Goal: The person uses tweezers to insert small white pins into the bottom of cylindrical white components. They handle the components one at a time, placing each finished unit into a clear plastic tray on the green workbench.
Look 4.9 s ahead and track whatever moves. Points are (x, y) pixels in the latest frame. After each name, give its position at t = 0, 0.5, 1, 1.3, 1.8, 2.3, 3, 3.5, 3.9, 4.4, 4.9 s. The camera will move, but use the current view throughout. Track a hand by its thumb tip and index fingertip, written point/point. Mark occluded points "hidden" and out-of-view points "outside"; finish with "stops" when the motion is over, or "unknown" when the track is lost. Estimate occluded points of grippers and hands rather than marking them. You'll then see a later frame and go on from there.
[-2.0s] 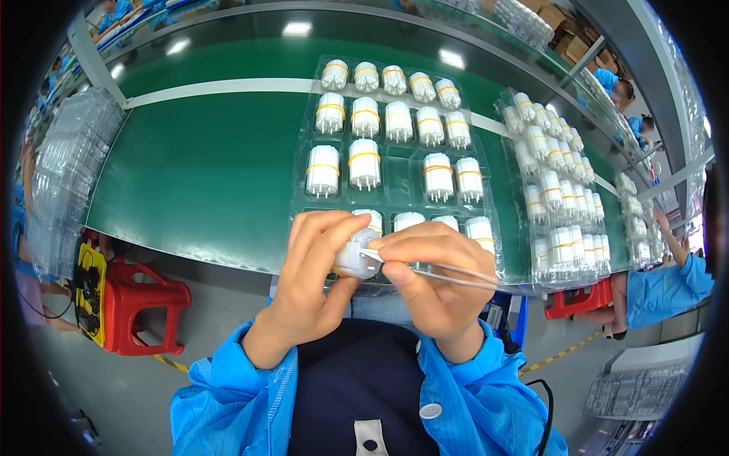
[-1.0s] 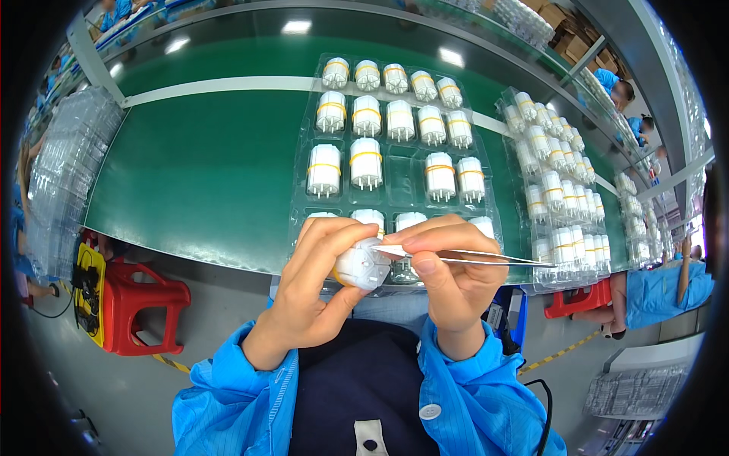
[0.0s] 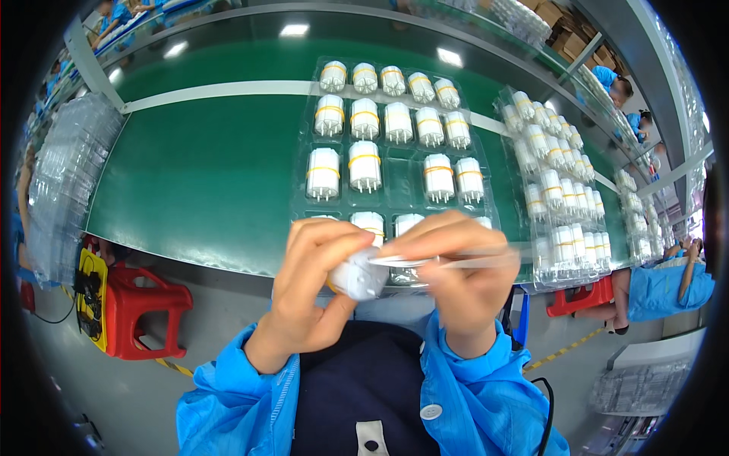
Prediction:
metal tweezers with white tips: (450, 260) (474, 243) (486, 236) (499, 239) (559, 233) (527, 226) (539, 228) (467, 265) (454, 260) stops
white cylindrical component bundle with yellow band: (357, 272) (345, 258) (359, 247) (379, 246) (351, 151) (407, 170) (392, 172) stops
white cylindrical component bundle with yellow band: (439, 177) (439, 177) (439, 177) (439, 177) (439, 177) (439, 177) (411, 182) (368, 244) stops
left hand: (361, 282)/(367, 233) (371, 293)/(348, 218) (388, 291)/(348, 209) (404, 286)/(374, 208) (370, 148)/(360, 117) (416, 172)/(396, 147) (422, 223)/(415, 146) (382, 266)/(375, 200) (377, 266)/(371, 203) (375, 263)/(371, 199) (376, 273)/(376, 202)
right hand: (405, 271)/(404, 250) (452, 249)/(443, 221) (471, 239)/(460, 218) (486, 240)/(476, 218) (552, 220)/(544, 207) (514, 216)/(506, 210) (529, 217)/(522, 205) (415, 281)/(421, 247) (402, 268)/(406, 243) (405, 260)/(403, 239) (405, 263)/(406, 247)

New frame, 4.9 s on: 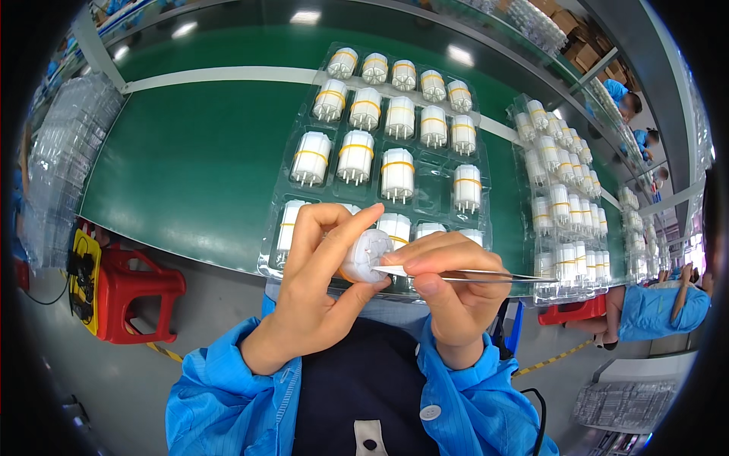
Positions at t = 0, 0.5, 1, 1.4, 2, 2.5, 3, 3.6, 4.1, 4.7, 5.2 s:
metal tweezers with white tips: (461, 275) (470, 274) (475, 295) (474, 290) (466, 294) (465, 283) (469, 301) (464, 283) (462, 283) (463, 284) (468, 270)
white cylindrical component bundle with yellow band: (367, 256) (375, 278) (373, 288) (373, 288) (370, 290) (369, 284) (373, 287) (363, 271) (361, 265) (362, 277) (361, 274)
left hand: (374, 281)/(380, 210) (383, 304)/(399, 226) (394, 331)/(402, 239) (391, 331)/(401, 242) (390, 333)/(400, 246) (381, 314)/(398, 238) (377, 305)/(395, 241) (366, 280)/(382, 233) (361, 275)/(381, 227) (376, 299)/(384, 239) (375, 293)/(380, 235)
right hand: (407, 277)/(409, 261) (418, 284)/(421, 263) (409, 310)/(413, 287) (408, 302)/(414, 282) (407, 306)/(413, 286) (403, 288)/(406, 276) (416, 310)/(421, 288) (411, 285)/(413, 264) (403, 276)/(402, 261) (406, 287)/(413, 266) (409, 268)/(413, 251)

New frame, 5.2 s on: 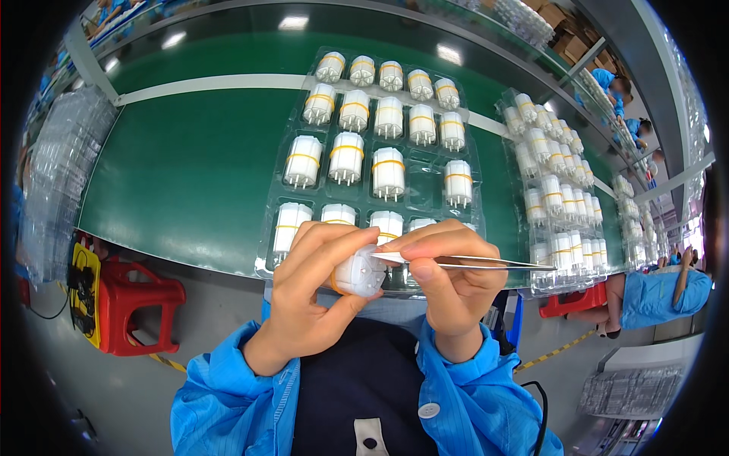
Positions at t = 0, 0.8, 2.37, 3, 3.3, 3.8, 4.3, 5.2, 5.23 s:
metal tweezers with white tips: (460, 261) (461, 263) (457, 277) (456, 271) (459, 266) (451, 269) (452, 278) (450, 261) (458, 253)
white cylindrical component bundle with yellow band: (357, 271) (355, 276) (358, 255) (358, 254) (357, 255) (353, 251) (358, 268) (357, 260) (358, 262)
left hand: (372, 290)/(373, 232) (369, 292)/(373, 237) (366, 281)/(366, 221) (363, 280)/(366, 220) (365, 279)/(365, 220) (357, 276)/(365, 219) (371, 298)/(378, 233) (364, 285)/(371, 226) (365, 286)/(372, 226)
right hand: (402, 262)/(405, 245) (404, 266)/(406, 250) (417, 281)/(415, 258) (410, 274)/(405, 254) (411, 270)/(409, 255) (384, 269)/(386, 250) (397, 284)/(402, 263) (397, 262)/(396, 246) (401, 262)/(401, 244)

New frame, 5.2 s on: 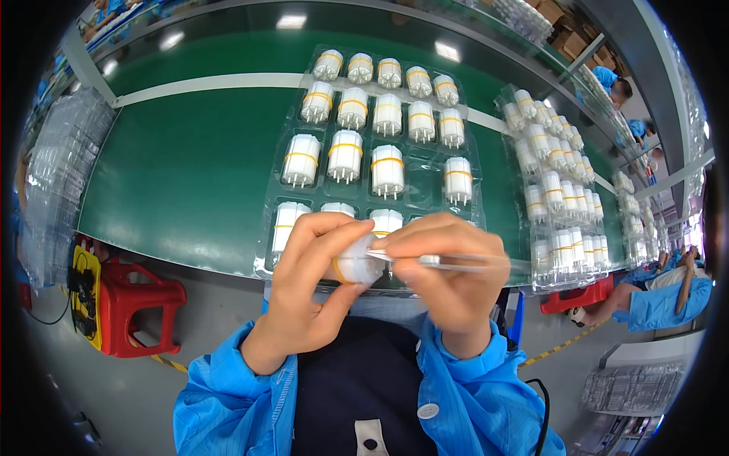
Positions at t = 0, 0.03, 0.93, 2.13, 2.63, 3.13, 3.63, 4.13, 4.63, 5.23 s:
metal tweezers with white tips: (451, 261) (458, 253) (457, 279) (459, 259) (456, 262) (458, 265) (458, 260) (456, 264) (476, 254) (463, 259)
left hand: (363, 285)/(371, 225) (365, 286)/(371, 225) (362, 280)/(371, 227) (355, 272)/(358, 224) (363, 279)/(360, 228) (369, 281)/(362, 227) (369, 281)/(361, 226) (371, 282)/(362, 225) (375, 297)/(375, 237) (373, 297)/(368, 232)
right hand: (397, 263)/(396, 246) (401, 262)/(401, 244) (388, 267)/(389, 252) (401, 258)/(402, 244) (402, 264)/(402, 247) (405, 267)/(404, 247) (402, 264)/(404, 244) (399, 264)/(400, 247) (417, 262)/(418, 241) (405, 258)/(404, 239)

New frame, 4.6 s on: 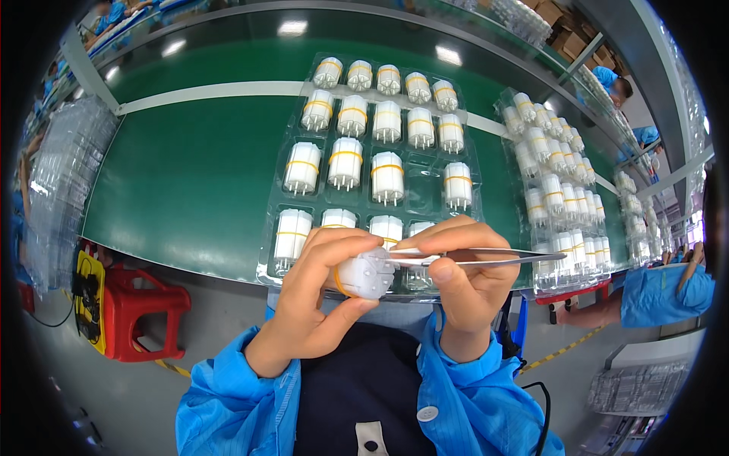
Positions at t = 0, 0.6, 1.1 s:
metal tweezers with white tips: (473, 256) (460, 261) (459, 267)
right hand: (415, 265)/(415, 244) (402, 262)/(401, 243) (399, 265)/(398, 254)

